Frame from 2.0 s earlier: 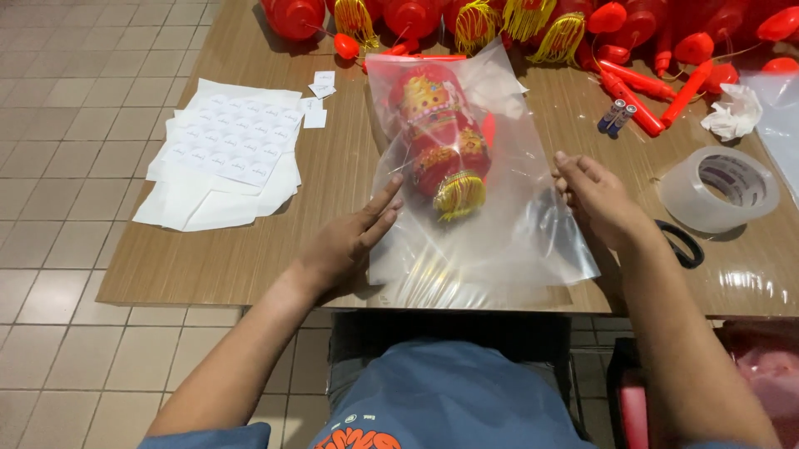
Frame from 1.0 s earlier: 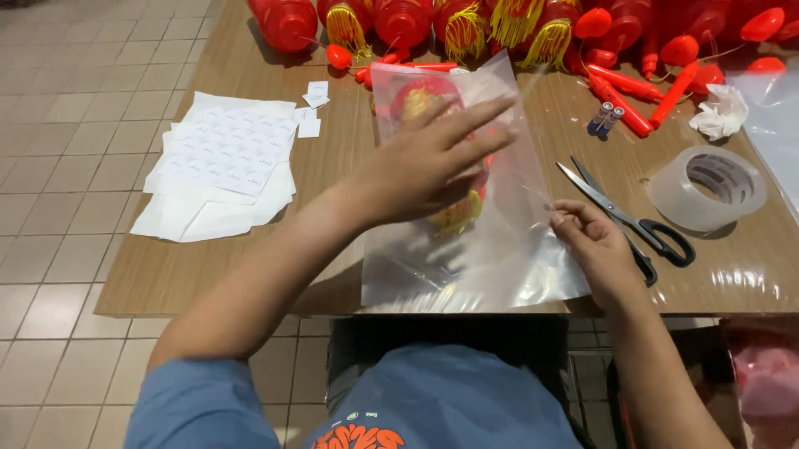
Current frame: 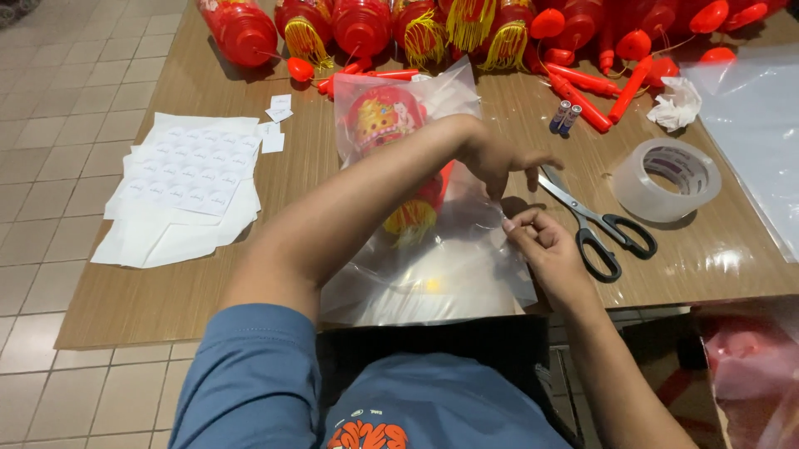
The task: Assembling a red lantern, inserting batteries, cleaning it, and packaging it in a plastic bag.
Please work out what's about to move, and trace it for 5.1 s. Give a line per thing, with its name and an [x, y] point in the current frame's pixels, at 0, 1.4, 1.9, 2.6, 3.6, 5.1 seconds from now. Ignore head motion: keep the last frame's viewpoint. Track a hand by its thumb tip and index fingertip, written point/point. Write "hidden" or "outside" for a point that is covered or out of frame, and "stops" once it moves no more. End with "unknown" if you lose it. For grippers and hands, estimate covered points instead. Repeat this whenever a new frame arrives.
clear plastic bag with red lantern: [424, 207] [407, 200] [403, 199] [399, 193] [404, 168] [379, 170]
left hand: [490, 199]/[563, 167] [327, 235]/[321, 215] [321, 235]/[285, 219] [302, 235]/[272, 224] [298, 206]/[244, 188] [409, 187]/[371, 133]
right hand: [507, 226]/[507, 229] [502, 217]/[479, 213] [491, 237]/[477, 215] [492, 240]/[473, 218] [502, 160]/[499, 196] [412, 108]/[410, 106]

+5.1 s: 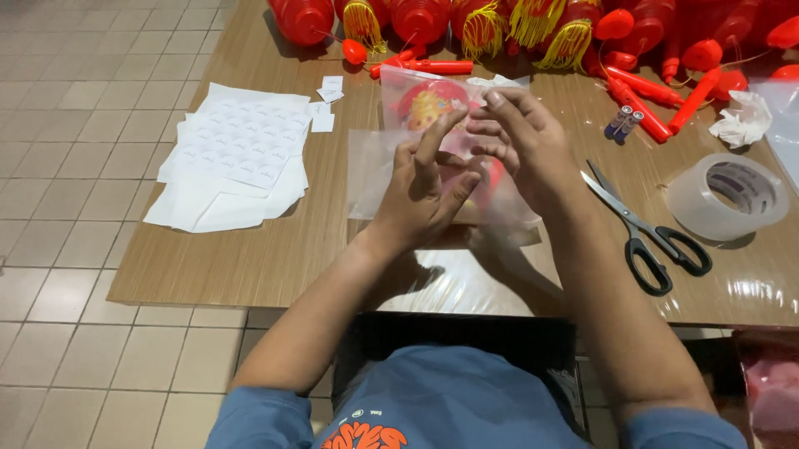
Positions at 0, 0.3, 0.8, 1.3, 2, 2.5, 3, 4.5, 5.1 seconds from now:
left hand: [478, 176]/[451, 118] [464, 172]/[434, 118] [450, 160]/[407, 107] [447, 158]/[416, 109] [435, 159]/[406, 114] [453, 183]/[436, 137] [452, 182]/[436, 138] [447, 178]/[433, 129] [317, 68]/[278, 25]
right hand: [492, 97]/[485, 96] [482, 108]/[467, 80] [484, 103]/[484, 101] [458, 116]/[462, 117] [446, 147]/[450, 133] [450, 134]/[453, 129] [449, 128]/[449, 123] [466, 68]/[472, 63] [568, 107]/[577, 102]

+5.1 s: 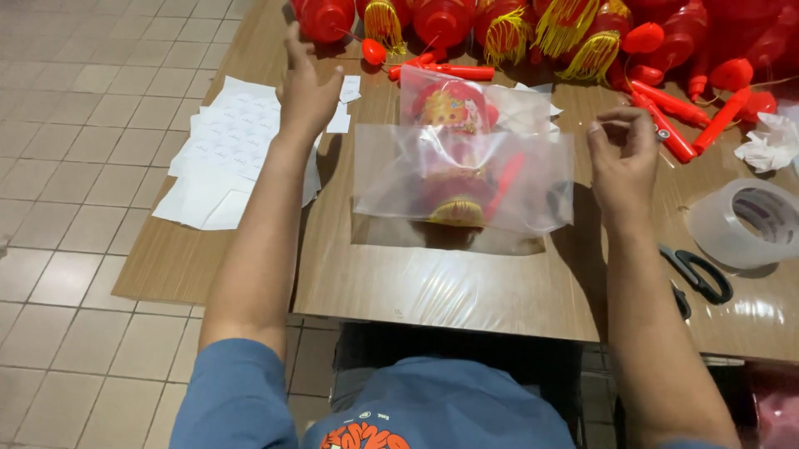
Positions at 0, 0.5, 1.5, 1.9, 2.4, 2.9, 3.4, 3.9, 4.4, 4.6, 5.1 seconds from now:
small white paper label: [351, 84] [394, 90] [491, 104] [469, 136] [464, 139] [465, 139] [465, 137] [465, 138] [467, 137] [465, 137] [461, 136]
left hand: [336, 69]/[299, 23] [351, 80]/[319, 49] [470, 114]/[439, 63] [429, 115]/[407, 56] [441, 152]/[454, 93] [443, 154]/[452, 90] [451, 151]/[452, 79] [441, 148]/[438, 73] stops
right hand: [594, 124]/[604, 119] [598, 124]/[610, 115] [491, 108]/[514, 83] [470, 139]/[473, 104] [468, 137]/[480, 94] [465, 93]/[468, 77] [473, 122]/[473, 114] [502, 128]/[513, 124] [473, 136]/[485, 128] [469, 144]/[475, 129] [469, 145]/[470, 126]

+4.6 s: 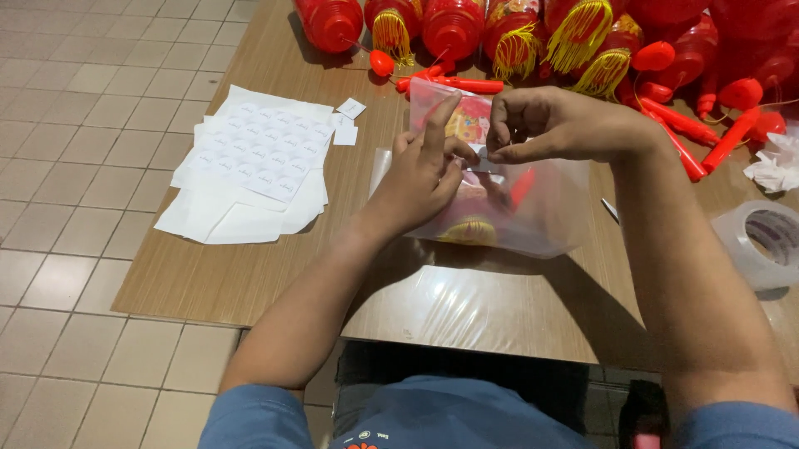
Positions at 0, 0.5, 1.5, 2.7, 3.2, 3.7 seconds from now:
left hand: [453, 167]/[457, 94] [453, 167]/[455, 92] [452, 168]/[457, 93] [452, 167]/[461, 99] [454, 167]/[460, 98] [454, 147]/[438, 78]
right hand: [488, 165]/[495, 151] [487, 165]/[488, 146] [485, 176]/[491, 157] [487, 167]/[490, 151] [483, 143]/[501, 125] [571, 61]/[582, 76]

